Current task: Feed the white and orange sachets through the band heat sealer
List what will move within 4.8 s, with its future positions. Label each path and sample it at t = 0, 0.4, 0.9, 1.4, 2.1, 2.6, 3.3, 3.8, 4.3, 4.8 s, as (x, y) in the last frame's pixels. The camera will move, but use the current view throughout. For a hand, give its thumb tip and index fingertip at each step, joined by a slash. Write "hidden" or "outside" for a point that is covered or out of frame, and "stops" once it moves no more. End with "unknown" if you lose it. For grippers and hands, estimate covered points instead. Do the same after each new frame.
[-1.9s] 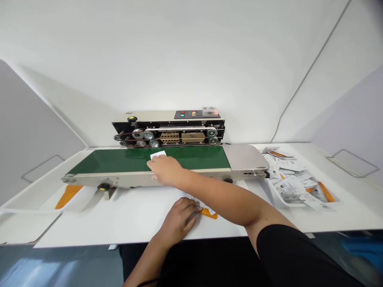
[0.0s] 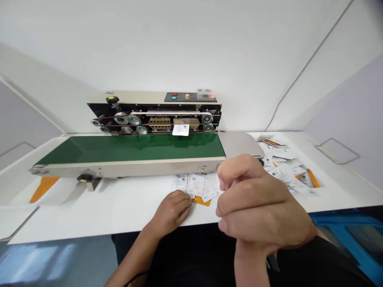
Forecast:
white printed sachet: (184, 194) (184, 194) (184, 194) (184, 194) (187, 189) (185, 190) (191, 196) (193, 197) (192, 198) (193, 201)
left hand: (189, 205)/(193, 207) (183, 195)/(185, 185) (184, 196)/(186, 185) (184, 195)/(185, 185) (181, 193)/(186, 185) (177, 189)/(182, 180) (182, 204)/(185, 197) (183, 203)/(182, 193) (179, 202)/(185, 202) (183, 203)/(187, 203)
right hand: (215, 280)/(223, 236) (220, 237)/(211, 209) unknown

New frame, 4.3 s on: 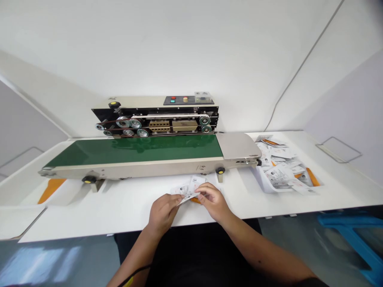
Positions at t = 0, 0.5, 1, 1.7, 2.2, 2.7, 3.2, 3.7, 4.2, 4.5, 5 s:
white printed sachet: (189, 197) (190, 200) (185, 197) (226, 122) (204, 130) (108, 135) stops
white printed sachet: hidden hidden hidden (180, 200) (180, 200) (184, 198) (183, 206) (186, 206) (186, 206) (186, 209) (221, 127)
left hand: (178, 202)/(183, 201) (181, 203)/(186, 203) (177, 205)/(183, 203) (180, 205)/(183, 197) (179, 205)/(183, 199) (185, 203)/(186, 190) (185, 208)/(186, 200) (176, 211)/(185, 202) (176, 211)/(175, 205) (181, 213)/(177, 211) (179, 213)/(178, 199)
right hand: (197, 196)/(195, 194) (200, 199)/(195, 200) (196, 199)/(191, 206) (230, 129)/(230, 128) (210, 132)/(211, 130) (201, 199)/(194, 197) (192, 207)/(184, 199) (192, 204)/(187, 203) (197, 201)/(193, 198) (194, 208)/(190, 208) (229, 134)/(227, 128)

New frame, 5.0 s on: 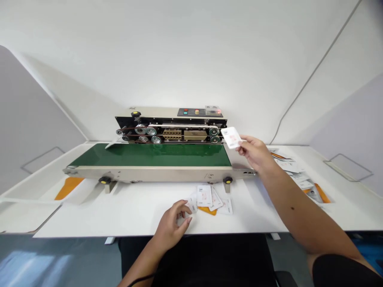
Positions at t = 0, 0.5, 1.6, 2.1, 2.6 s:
white printed sachet: (231, 137) (221, 141) (181, 140) stops
white printed sachet: (191, 205) (191, 205) (196, 204) (215, 213) (208, 215)
left hand: (188, 218)/(187, 204) (186, 218)/(189, 208) (194, 214)/(193, 198) (199, 230)/(204, 218) (189, 214)/(187, 215)
right hand: (238, 144)/(236, 139) (223, 146)/(221, 142) (201, 216)/(196, 198) (203, 217)/(195, 202) (207, 215)/(200, 211)

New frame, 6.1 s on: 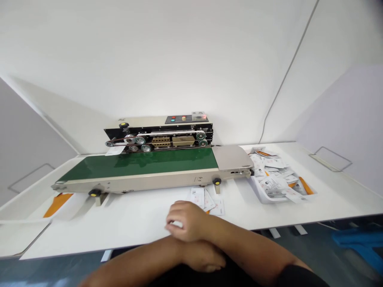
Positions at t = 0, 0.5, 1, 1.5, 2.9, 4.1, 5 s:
white printed sachet: (197, 197) (194, 200) (196, 201) (194, 214) (187, 146) stops
white printed sachet: (208, 202) hidden hidden hidden (198, 204) (196, 214) (218, 144)
left hand: (218, 263)/(218, 265) (188, 214)/(192, 215) (188, 212)/(187, 197) (186, 214)/(185, 212) (187, 215)/(190, 212) (189, 216)/(191, 206) (188, 221)/(192, 215)
right hand: (166, 228)/(169, 229) (194, 211)/(190, 198) (198, 205)/(191, 201) (199, 215)/(193, 212) (200, 202)/(194, 191) (195, 217)/(191, 205) (222, 147)/(220, 144)

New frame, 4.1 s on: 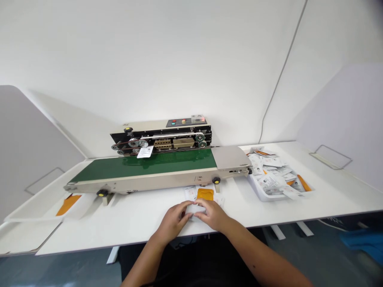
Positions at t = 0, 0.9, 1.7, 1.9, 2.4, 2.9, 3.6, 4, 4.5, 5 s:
white printed sachet: (195, 210) (213, 144) (172, 150) (172, 150) (172, 150) (172, 150) (172, 150) (172, 150) (172, 150) hidden
orange sachet: (205, 195) (205, 195) (205, 195) (204, 196) (204, 205) (204, 217) (195, 220) (205, 194) (211, 146) (197, 147)
left hand: (190, 213)/(192, 203) (189, 218)/(192, 213) (189, 219)/(191, 221) (190, 218)/(191, 220) (188, 214)/(192, 209) (189, 217)/(192, 204) (189, 221)/(193, 211) (185, 216)/(186, 203) (185, 219)/(189, 209) (186, 219)/(188, 223)
right hand: (196, 214)/(192, 203) (220, 148)/(218, 144) (200, 179)/(196, 176) (197, 214)/(194, 198) (208, 201)/(201, 199) (202, 208)/(201, 209) (198, 211)/(193, 211) (205, 189)/(201, 186) (214, 147)/(213, 147) (202, 148)/(205, 142)

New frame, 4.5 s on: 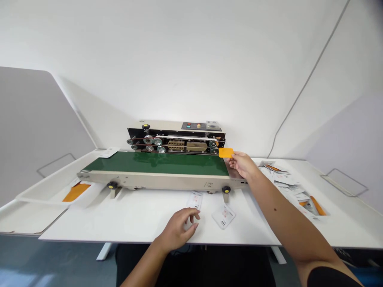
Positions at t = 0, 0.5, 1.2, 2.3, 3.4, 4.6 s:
orange sachet: (226, 152) (212, 152) (210, 151) (210, 151) (210, 151) hidden
white printed sachet: (195, 200) (195, 200) (195, 200) (197, 207) (227, 155) (192, 149)
white printed sachet: (224, 215) (224, 215) (224, 215) (224, 215) (224, 215) (204, 229)
left hand: (194, 224)/(199, 214) (196, 223)/(197, 228) (197, 225)/(196, 231) (191, 209)/(192, 203) (192, 214)/(195, 209) (202, 225)/(203, 219)
right hand: (228, 154)/(228, 154) (217, 153)/(220, 148) (222, 159)/(225, 158) (203, 200)/(201, 202) (229, 158)/(229, 155) (214, 251)/(205, 226)

